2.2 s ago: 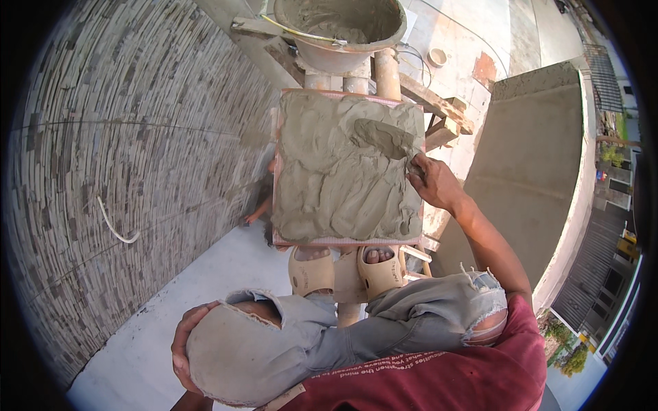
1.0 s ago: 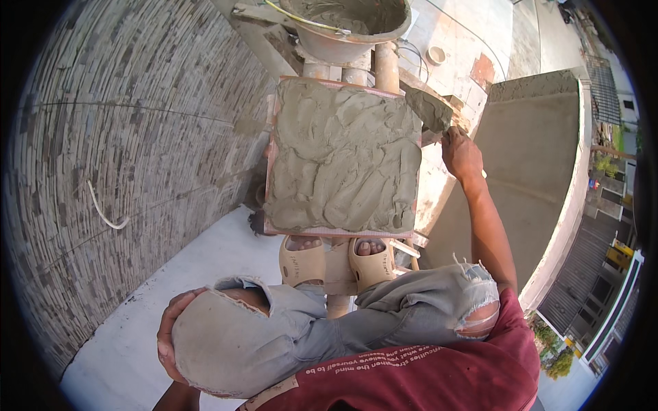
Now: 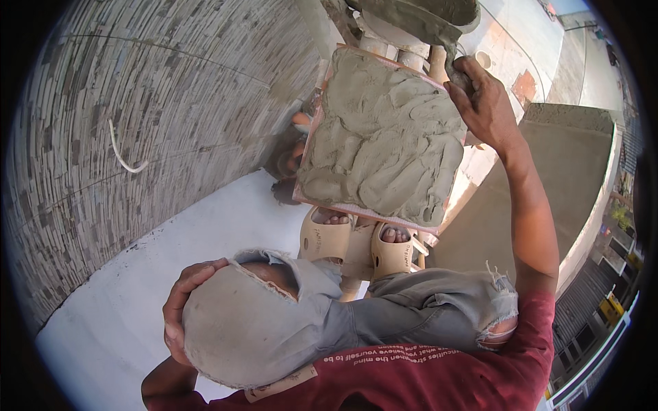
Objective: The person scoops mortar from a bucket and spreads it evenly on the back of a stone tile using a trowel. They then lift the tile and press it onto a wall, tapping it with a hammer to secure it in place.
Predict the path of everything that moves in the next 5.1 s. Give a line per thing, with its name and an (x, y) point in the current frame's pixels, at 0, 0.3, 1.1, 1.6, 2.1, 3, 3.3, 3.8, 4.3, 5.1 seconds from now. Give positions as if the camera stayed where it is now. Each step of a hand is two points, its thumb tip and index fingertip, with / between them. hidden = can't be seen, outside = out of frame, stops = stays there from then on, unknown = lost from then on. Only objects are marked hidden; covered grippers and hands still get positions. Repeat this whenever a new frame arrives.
wooden-handled trowel: (450, 53) (376, 169) (409, 190) (409, 86) (418, 79) (472, 150) (471, 183) (462, 221) (477, 225) (434, 213)
left hand: (157, 328)/(212, 269) (155, 322)/(218, 265) (158, 313)/(214, 260) (155, 314)/(211, 260) (152, 316)/(206, 263) (146, 301)/(202, 252) (139, 299)/(202, 253) (145, 305)/(206, 256) (150, 293)/(212, 248) (171, 302)/(224, 250)
right hand: (452, 86)/(457, 70) (393, 179)/(394, 165) (429, 197)/(429, 192) (423, 98)/(431, 99) (433, 84)/(438, 94) (495, 155)/(496, 169) (485, 212)/(494, 205) (475, 245)/(479, 238) (487, 246)/(491, 241) (453, 234)/(459, 229)

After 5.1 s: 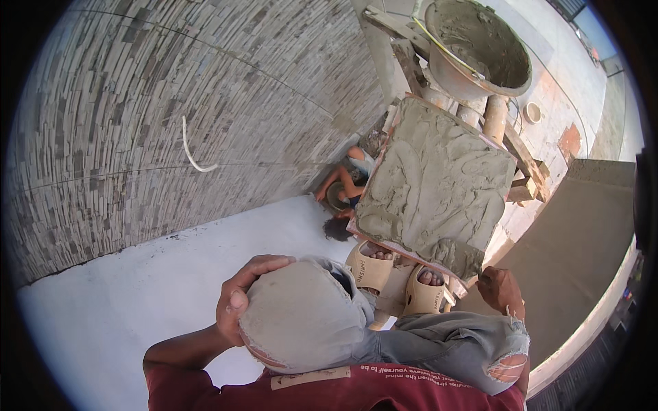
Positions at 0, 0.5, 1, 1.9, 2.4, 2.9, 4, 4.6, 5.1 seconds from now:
wooden-handled trowel: (465, 262) (474, 212) (477, 143) (461, 176) (452, 233) (494, 196) (491, 74) stops
left hand: (230, 301)/(284, 265) (272, 253)/(299, 234) (265, 240)/(292, 233) unknown
right hand: (479, 283)/(485, 280) (445, 215)/(446, 204) (500, 187)/(497, 174) (482, 207)/(484, 194) (476, 242)/(469, 232) (504, 221)/(507, 216) (517, 122)/(515, 114) (491, 222)/(483, 224) (504, 232)/(497, 230)

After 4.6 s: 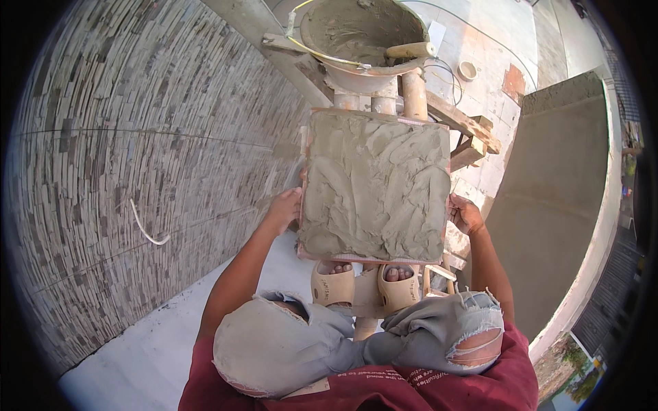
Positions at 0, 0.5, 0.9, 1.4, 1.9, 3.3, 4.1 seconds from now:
square stone-pattern tile: (375, 186) (375, 197) (358, 268) hidden hidden hidden hidden
left hand: (299, 189)/(304, 191) (293, 186)/(306, 190) (225, 261)/(249, 260) (77, 383)/(87, 379) unknown
right hand: (452, 193)/(445, 198) (467, 199)/(458, 199) (541, 235)/(515, 233) unknown

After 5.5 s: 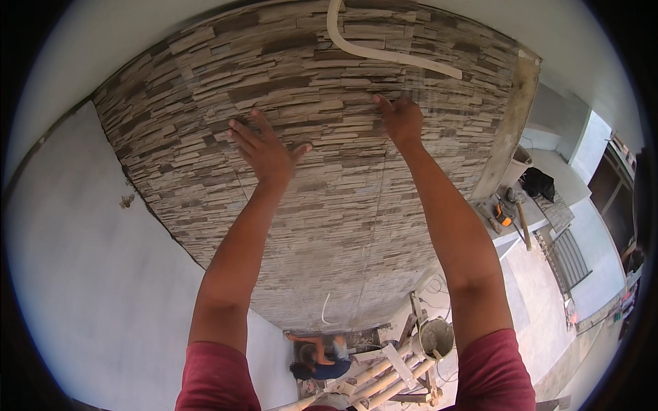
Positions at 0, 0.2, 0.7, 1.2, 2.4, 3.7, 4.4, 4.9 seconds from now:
square stone-pattern tile: (303, 87) (301, 87) (303, 86) (301, 98) (292, 92) (294, 81) (294, 76) (299, 75)
rubber mallet with wooden handle: (518, 209) (518, 209) (518, 209) (518, 209) (518, 206) (352, 60) (360, 47) (358, 47)
left hand: (309, 147)/(253, 110) (312, 140)/(257, 103) (308, 140)/(260, 98) (314, 134)/(257, 98) (307, 108)/(233, 89) (353, 98)/(275, 76) stops
right hand: (371, 98)/(389, 116) (370, 95)/(386, 110) (383, 225)/(391, 228) outside (522, 234)/(526, 241) (412, 93)/(418, 72) (383, 101)/(388, 102) (362, 99)/(356, 112)

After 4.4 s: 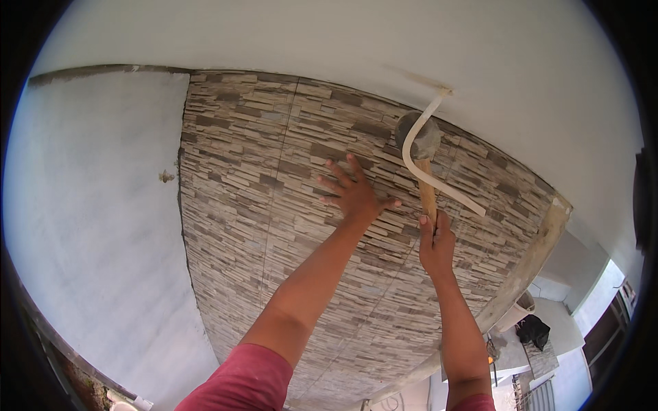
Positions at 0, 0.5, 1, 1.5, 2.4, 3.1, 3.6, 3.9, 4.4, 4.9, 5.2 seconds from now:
square stone-pattern tile: (360, 164) (364, 166) (364, 165) (365, 166) (362, 175) (358, 185) (365, 177) (356, 169) (356, 176) (355, 188) (358, 178)
rubber mallet with wooden handle: (423, 162) (421, 162) (396, 151) (392, 152) (408, 126) (359, 168) (390, 167) (383, 146) (399, 181) (360, 258) (371, 251)
left hand: (398, 205)/(346, 157) (397, 203)/(349, 156) (395, 200)/(345, 155) (390, 201)/(343, 156) (403, 204)/(351, 154) (399, 208)/(355, 178) (384, 220)/(353, 172) (384, 219)/(349, 166) (344, 217)/(347, 164) (335, 213)/(339, 162) (336, 216)/(340, 162)
right hand: (422, 217)/(426, 220) (406, 209)/(396, 218) (400, 204)/(405, 213) (404, 200)/(412, 207) (415, 181)/(425, 191) (394, 194)/(408, 186) (403, 206)/(415, 205) (394, 191)/(407, 198) (399, 224)/(407, 238) (368, 289)/(380, 292) (375, 284)/(388, 288)

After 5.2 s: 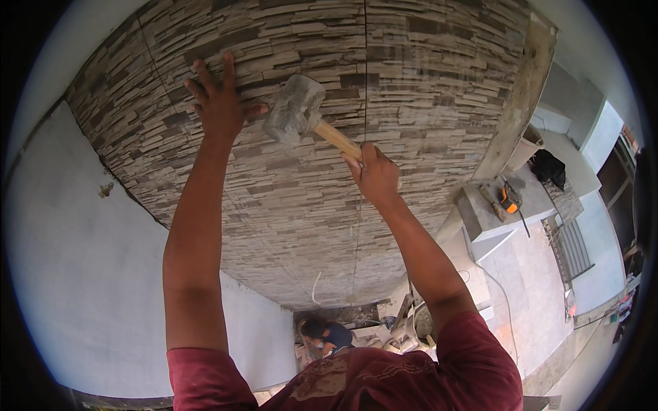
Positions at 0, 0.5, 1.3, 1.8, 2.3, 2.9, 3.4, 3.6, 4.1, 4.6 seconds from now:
square stone-pattern tile: (262, 57) (259, 56) (256, 48) (256, 47) (255, 54) (256, 40) (258, 38) (257, 43) (255, 56) (269, 54)
rubber mallet with wooden handle: (318, 126) (301, 121) (249, 43) (231, 27) (288, 29) (350, 73) (349, 74) (369, 57) (426, 220) (424, 365)
left hand: (262, 108)/(229, 54) (256, 112)/(225, 58) (270, 113)/(230, 58) (273, 108)/(234, 51) (275, 104)/(232, 50) (309, 85)/(242, 38) (321, 87)/(258, 39) unknown
right hand: (343, 161)/(360, 158) (327, 159)/(343, 157) (278, 86)/(302, 81) (260, 66)/(285, 66) (307, 59)/(291, 93) (357, 120)/(367, 135) (351, 119)/(363, 131) (369, 106)/(372, 126) (413, 233)/(412, 245) (416, 377)/(417, 384)

